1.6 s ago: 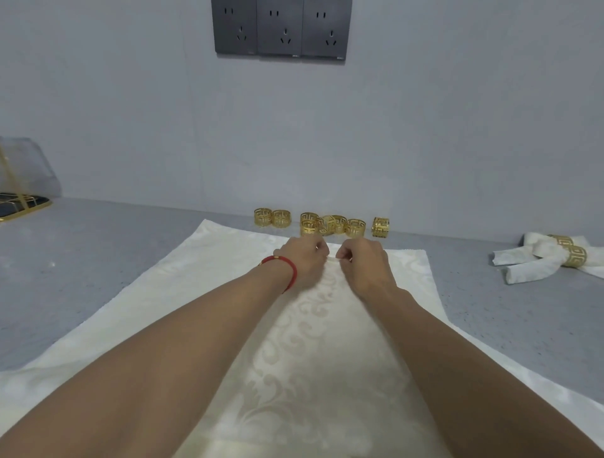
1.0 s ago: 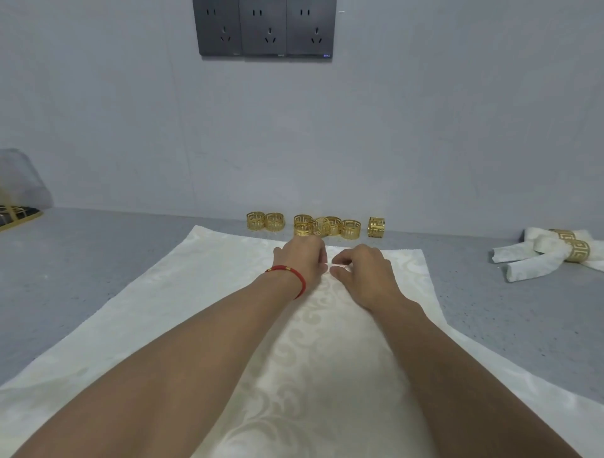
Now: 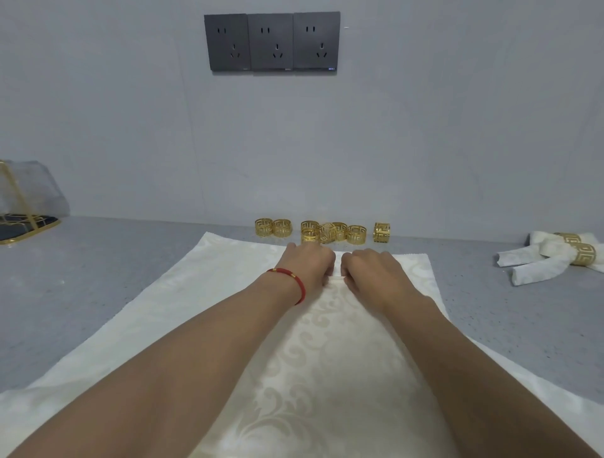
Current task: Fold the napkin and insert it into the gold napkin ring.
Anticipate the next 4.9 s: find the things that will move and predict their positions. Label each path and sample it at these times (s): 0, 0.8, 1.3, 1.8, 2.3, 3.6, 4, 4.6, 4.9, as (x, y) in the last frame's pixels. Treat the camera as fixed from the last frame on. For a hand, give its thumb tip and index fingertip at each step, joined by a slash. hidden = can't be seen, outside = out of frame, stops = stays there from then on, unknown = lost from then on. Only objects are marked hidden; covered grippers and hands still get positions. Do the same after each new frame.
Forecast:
cream patterned napkin: (326, 378) (332, 375) (329, 370) (328, 373) (326, 373) (337, 377) (338, 385) (340, 392) (341, 390)
left hand: (318, 271)/(328, 272) (313, 277)/(327, 280) (309, 280)/(324, 276) (308, 292)/(317, 292) (307, 291)/(314, 291) (288, 307)/(299, 311) (278, 329)/(295, 329) (266, 348)/(288, 344) (269, 340)/(282, 339)
right hand: (356, 271)/(348, 270) (364, 286)/(357, 286) (364, 287)/(356, 292) (376, 296)/(357, 293) (377, 292)/(368, 292) (393, 313)/(387, 314) (412, 338)/(397, 340) (423, 357)/(407, 359) (418, 351)/(412, 351)

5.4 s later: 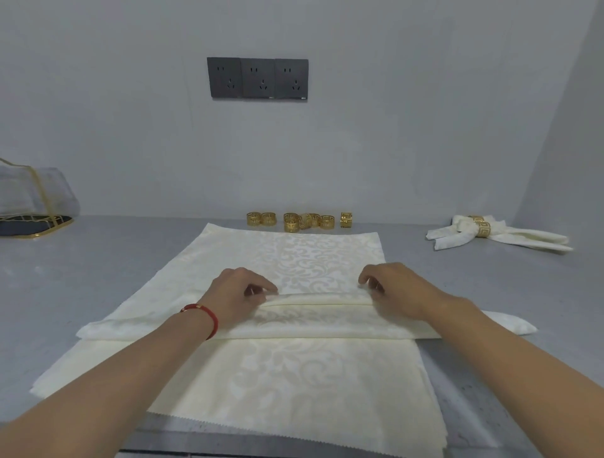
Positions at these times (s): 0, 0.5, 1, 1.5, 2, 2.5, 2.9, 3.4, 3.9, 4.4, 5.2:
cream patterned napkin: (316, 314) (315, 320) (314, 326) (315, 332) (314, 339) (298, 339) (303, 342) (286, 340) (286, 338) (316, 337) (326, 335)
left hand: (262, 293)/(276, 293) (256, 304)/(270, 310) (240, 325)/(259, 326) (245, 346)/(271, 323) (277, 362)/(277, 342) (275, 365)/(281, 338) (274, 361)/(282, 336) (271, 329)/(272, 331) (274, 331)/(287, 333) (300, 326)/(302, 332) (306, 329)/(300, 328)
right hand: (379, 287)/(364, 288) (373, 301)/(369, 304) (401, 333)/(385, 327) (393, 336)/(378, 329) (385, 336)/(369, 329) (306, 307)/(327, 279) (384, 275)/(410, 251) (291, 321)/(308, 287) (285, 336)/(307, 287) (334, 315)/(323, 311) (347, 320)/(355, 328)

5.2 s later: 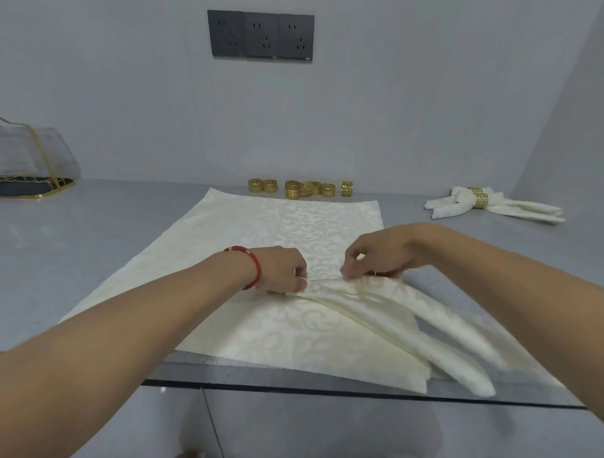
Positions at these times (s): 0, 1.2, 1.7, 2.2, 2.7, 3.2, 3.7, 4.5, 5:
cream patterned napkin: (326, 289) (320, 278) (318, 271) (313, 265) (320, 259) (323, 259) (330, 264) (301, 217) (281, 215)
left hand: (306, 283)/(301, 283) (311, 276)/(308, 265) (315, 256)/(302, 262) (318, 260)/(304, 256) (321, 263)/(312, 250) (316, 258)/(315, 256) (323, 266)/(324, 251) (268, 222)/(263, 209) (250, 218)/(251, 215)
right hand: (345, 275)/(353, 283) (324, 268)/(338, 264) (323, 266)/(340, 263) (315, 271)/(314, 247) (323, 262)/(318, 256) (328, 260)/(327, 253) (328, 262)/(330, 257) (339, 199)/(338, 207) (300, 195)/(296, 193)

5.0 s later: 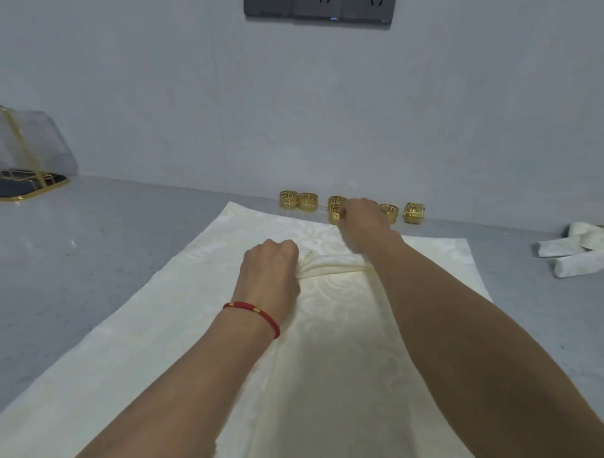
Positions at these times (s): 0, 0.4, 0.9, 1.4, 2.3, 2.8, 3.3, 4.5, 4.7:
cream patterned napkin: (330, 264) (353, 247) (395, 259) (383, 272) (379, 263) (378, 277) (387, 284) (396, 296) (394, 294)
gold napkin ring: (337, 214) (433, 206) (498, 279) (471, 298) (478, 297) (464, 306) (478, 307) (453, 323) (443, 328)
left hand: (282, 263)/(285, 265) (277, 274)/(274, 265) (306, 281)/(301, 273) (308, 287)/(304, 277) (297, 274)/(286, 269) (310, 288)/(306, 279) (310, 286)/(305, 280) (320, 295)/(335, 292) (329, 292)/(347, 298)
right hand: (350, 220)/(344, 216) (430, 211)/(433, 215) (486, 281)/(504, 277) (457, 307)/(457, 270) (478, 285)/(459, 293) (454, 308)/(453, 287) (461, 324)/(469, 289) (438, 340)/(445, 303) (431, 344)/(434, 304)

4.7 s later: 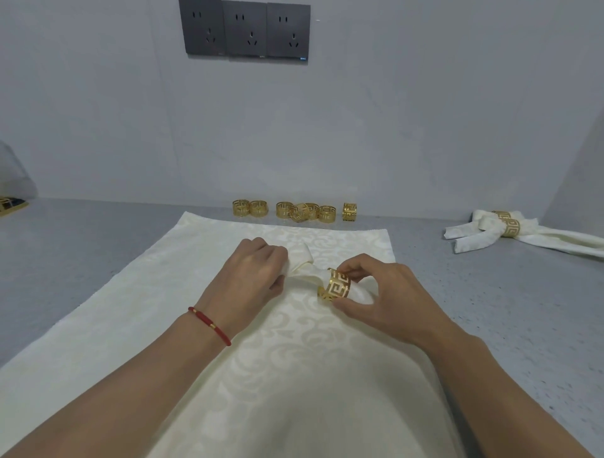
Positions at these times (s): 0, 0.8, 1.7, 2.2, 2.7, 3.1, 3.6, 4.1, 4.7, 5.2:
cream patterned napkin: (310, 269) (315, 275) (329, 268) (337, 275) (330, 278) (320, 286) (320, 274) (329, 264) (347, 282) (453, 306)
gold napkin ring: (335, 285) (334, 283) (345, 268) (349, 275) (346, 274) (329, 281) (303, 271) (315, 264) (348, 279) (455, 303)
left hand: (261, 273)/(270, 274) (284, 292)/(302, 262) (300, 267)/(319, 255) (305, 276)/(325, 264) (313, 290)/(327, 259) (331, 273)/(336, 268) (309, 280)/(311, 260) (309, 249)/(316, 254) (326, 270)/(337, 263) (424, 300)/(402, 288)
right hand: (334, 302)/(338, 273) (334, 294)/(339, 274) (342, 264)/(340, 272) (342, 269)/(340, 271) (337, 270)/(338, 272) (333, 281)/(330, 284) (360, 263)/(352, 259) (344, 247)/(350, 261) (364, 276)/(359, 276) (476, 288)/(472, 317)

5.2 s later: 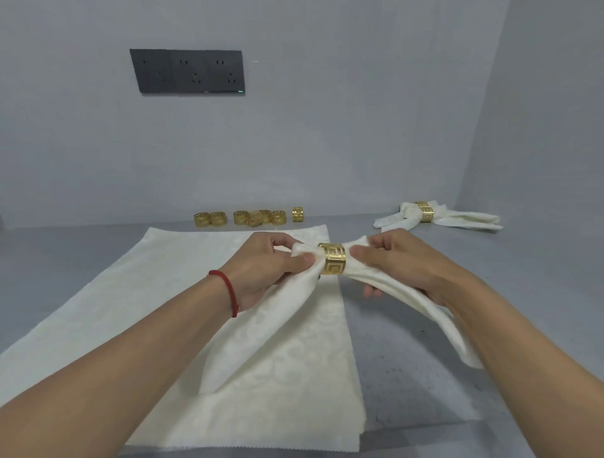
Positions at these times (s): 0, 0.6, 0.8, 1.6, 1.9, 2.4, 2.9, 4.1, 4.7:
cream patterned napkin: (330, 261) (408, 251) (422, 249) (433, 222) stops
gold napkin ring: (332, 259) (409, 251) (424, 249) (433, 220) stops
cream patterned napkin: (193, 269) (193, 269) (193, 269) (193, 269) (193, 269) (193, 269) (193, 269) (262, 346) (239, 311)
left hand: (317, 262)/(307, 257) (393, 253)/(387, 255) (412, 252)/(403, 252) (422, 215)/(408, 209) (414, 210)/(405, 207) (313, 272)/(321, 263) (233, 388)/(231, 373) (178, 373)/(207, 379) (200, 260)/(184, 277)
right hand: (354, 250)/(357, 272) (410, 261)/(410, 238) (453, 239)/(451, 232) (453, 213)/(455, 217) (458, 211)/(458, 210) (371, 268)/(364, 268) (289, 376)/(294, 366) (348, 373)/(323, 353) (284, 264)/(297, 265)

